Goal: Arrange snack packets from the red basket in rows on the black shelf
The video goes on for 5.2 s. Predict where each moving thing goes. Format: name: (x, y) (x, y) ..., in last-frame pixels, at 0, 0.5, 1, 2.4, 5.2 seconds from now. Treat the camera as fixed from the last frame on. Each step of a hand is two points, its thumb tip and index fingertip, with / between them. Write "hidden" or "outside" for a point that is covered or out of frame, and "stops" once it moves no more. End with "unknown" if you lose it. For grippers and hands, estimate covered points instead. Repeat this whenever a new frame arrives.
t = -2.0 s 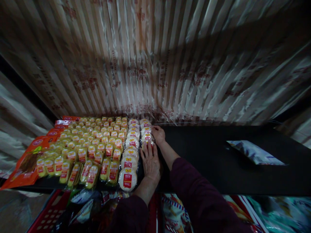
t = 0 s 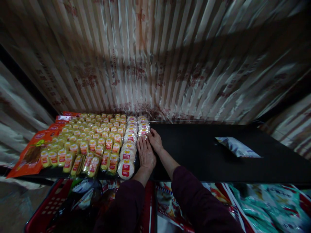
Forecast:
right hand: (149, 133)/(149, 129) (150, 138)/(150, 132) (149, 138)/(148, 133) (151, 142)/(150, 138) unknown

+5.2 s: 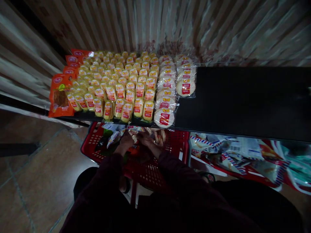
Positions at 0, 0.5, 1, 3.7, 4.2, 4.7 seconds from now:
small yellow cake packet: hidden hidden hidden (152, 152) (159, 154) (156, 152)

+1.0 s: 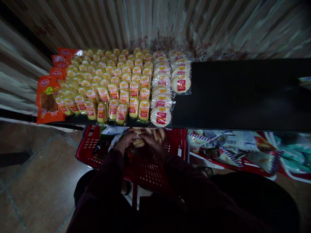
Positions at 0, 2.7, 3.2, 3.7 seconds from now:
small yellow cake packet: hidden (152, 153) (158, 155) (155, 153)
left hand: (137, 136)/(135, 132) (146, 153)/(148, 151) (157, 160)/(153, 152) (157, 161)/(154, 156)
right hand: (140, 135)/(140, 133) (154, 162)/(157, 146) (160, 160)/(162, 146) (158, 158)/(161, 145)

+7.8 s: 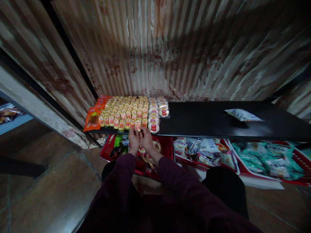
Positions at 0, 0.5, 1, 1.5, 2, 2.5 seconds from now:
left hand: (137, 132)/(136, 129) (138, 130)/(137, 125) (140, 130)/(138, 126) (140, 129)/(138, 125) (141, 129)/(138, 126) (144, 132)/(144, 131)
right hand: (141, 134)/(140, 127) (143, 135)/(140, 129) (145, 135)/(142, 127) (144, 132)/(142, 126) (146, 135)/(141, 128) (156, 135)/(154, 128)

